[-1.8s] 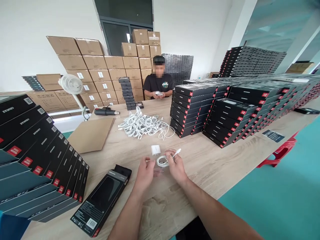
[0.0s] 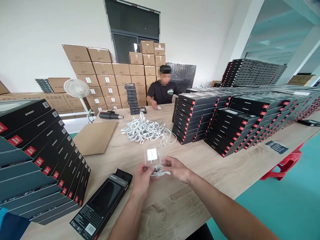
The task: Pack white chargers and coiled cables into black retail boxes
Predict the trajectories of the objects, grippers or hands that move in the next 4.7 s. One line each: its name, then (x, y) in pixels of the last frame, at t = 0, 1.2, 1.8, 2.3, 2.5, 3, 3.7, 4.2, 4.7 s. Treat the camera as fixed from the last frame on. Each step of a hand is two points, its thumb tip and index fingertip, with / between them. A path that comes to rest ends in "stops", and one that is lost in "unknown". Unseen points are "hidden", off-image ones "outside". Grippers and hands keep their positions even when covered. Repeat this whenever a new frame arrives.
coiled white cable: (158, 171) (155, 173) (156, 172) (154, 176) (155, 171) (155, 169) (158, 169) (159, 169) (164, 178)
clear tray with white charger: (154, 162) (149, 165) (149, 164) (153, 162) (153, 160) (152, 160) (153, 160) (152, 160) (157, 169)
left hand: (157, 166)/(150, 167) (152, 169)/(154, 157) (153, 168)/(151, 158) (155, 164)/(157, 161) (158, 172)/(155, 157) (156, 169)/(148, 155) (153, 172)/(151, 159) (158, 169)/(154, 158) (155, 167)/(157, 161)
right hand: (160, 170)/(159, 163) (165, 164)/(165, 165) (168, 157)/(168, 158) (156, 177)/(155, 180) (159, 172)/(157, 176) (161, 169)/(156, 172) (168, 166)/(169, 161) (173, 154)/(173, 158) (169, 157)/(168, 156)

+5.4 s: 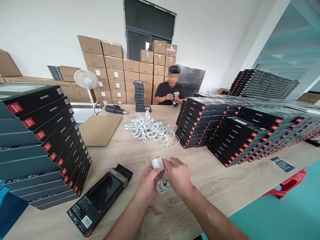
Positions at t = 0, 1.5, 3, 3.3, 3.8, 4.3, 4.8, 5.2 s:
coiled white cable: (163, 185) (151, 181) (150, 179) (151, 177) (157, 172) (157, 168) (158, 170) (156, 171)
clear tray with white charger: (159, 172) (147, 171) (147, 168) (147, 168) (153, 163) (154, 160) (154, 161) (153, 163)
left hand: (162, 167)/(161, 159) (146, 169)/(148, 156) (150, 169)/(150, 156) (148, 168)/(149, 160) (156, 170)/(151, 157) (158, 169)/(154, 153) (159, 173)/(157, 155) (155, 177)/(158, 162)
right hand: (167, 164)/(164, 164) (158, 169)/(152, 158) (155, 164)/(152, 152) (157, 165)/(157, 154) (161, 165)/(162, 155) (163, 159)/(162, 151) stops

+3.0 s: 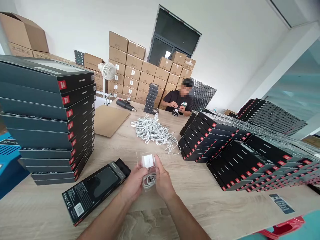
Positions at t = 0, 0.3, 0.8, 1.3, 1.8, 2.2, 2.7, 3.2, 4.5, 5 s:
coiled white cable: (149, 180) (150, 179) (157, 175) (158, 171) (159, 174) (156, 174) (164, 197) (169, 187) (161, 180) (160, 169)
clear tray with white charger: (148, 169) (149, 168) (155, 165) (157, 162) (157, 163) (155, 165) (167, 183) (174, 178) (169, 171) (165, 159)
black retail box with window: (97, 190) (97, 190) (97, 190) (97, 190) (97, 190) (97, 190) (97, 190) hidden (141, 184) (148, 178)
left hand: (152, 170)/(154, 158) (150, 168)/(152, 161) (157, 173)/(154, 158) (161, 173)/(158, 155) (161, 177)/(161, 158) (156, 180)/(161, 165) (169, 180)/(170, 173) unknown
right hand: (157, 166)/(156, 154) (159, 168)/(160, 158) (163, 170)/(164, 160) (166, 163)/(165, 156) (167, 165)/(164, 159) (165, 165)/(164, 158) (180, 177)/(177, 160) (189, 176)/(187, 167) (188, 173)/(182, 163) (169, 172)/(164, 159)

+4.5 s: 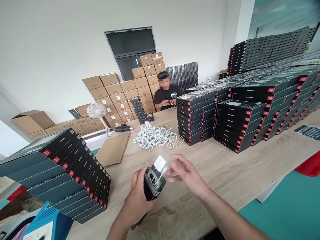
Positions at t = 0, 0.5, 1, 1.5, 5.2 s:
coiled white cable: (154, 179) (150, 171) (151, 175) hidden hidden
clear tray with white charger: (158, 169) (152, 161) (144, 170) (151, 187) (166, 169)
black retail box with window: (151, 189) (152, 181) (152, 185) (153, 185) (167, 176)
left hand: (152, 198)/(148, 166) (160, 185)/(139, 163) (144, 179)/(123, 163) (143, 184)/(138, 174) (97, 192)/(49, 197)
right hand: (173, 162)/(171, 156) (158, 170)/(153, 161) (155, 164)/(153, 164) (162, 167)/(161, 166) (174, 159)/(172, 159)

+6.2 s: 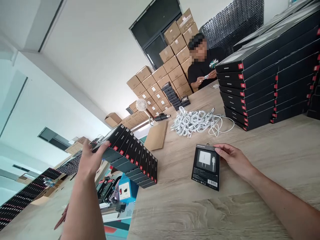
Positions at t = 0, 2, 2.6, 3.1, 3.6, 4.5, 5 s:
black retail box with window: (206, 167) (153, 166) (153, 160) stops
black retail box with window: hidden hidden outside (212, 160) (182, 156) (189, 161) (197, 170)
left hand: (107, 144)/(87, 141) (130, 174)/(136, 169) unknown
right hand: (214, 148)/(212, 148) (159, 183)/(156, 170) (292, 76)/(304, 47) (219, 171)/(210, 165) (185, 151)/(188, 144) (204, 155)/(196, 149) (194, 125)/(191, 122)

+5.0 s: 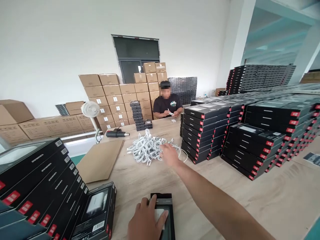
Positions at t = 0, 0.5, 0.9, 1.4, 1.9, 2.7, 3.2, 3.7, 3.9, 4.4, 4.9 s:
black retail box with window: (161, 220) (160, 234) stops
coiled white cable: hidden (135, 181) (153, 195) (157, 190) (153, 188) (141, 193) (151, 197) (149, 198) (148, 199) (157, 195) (157, 193)
left hand: (162, 209)/(157, 196) (134, 187)/(141, 183) (156, 193)/(160, 194) (152, 195)/(155, 207) (147, 190)/(147, 205) (149, 197)/(146, 195) (160, 206)/(157, 201) (158, 205)/(155, 200) (157, 202)/(153, 203) (156, 200)/(160, 202) (159, 196)/(161, 200)
right hand: (161, 154)/(159, 150) (146, 189)/(137, 188) (155, 186)/(149, 187) (162, 176)/(156, 184) (159, 188)/(159, 198) (147, 218)/(145, 218) (157, 189)/(159, 195) (153, 191)/(153, 195) (150, 198)/(150, 204) (157, 182)/(148, 185) (158, 204)/(152, 176)

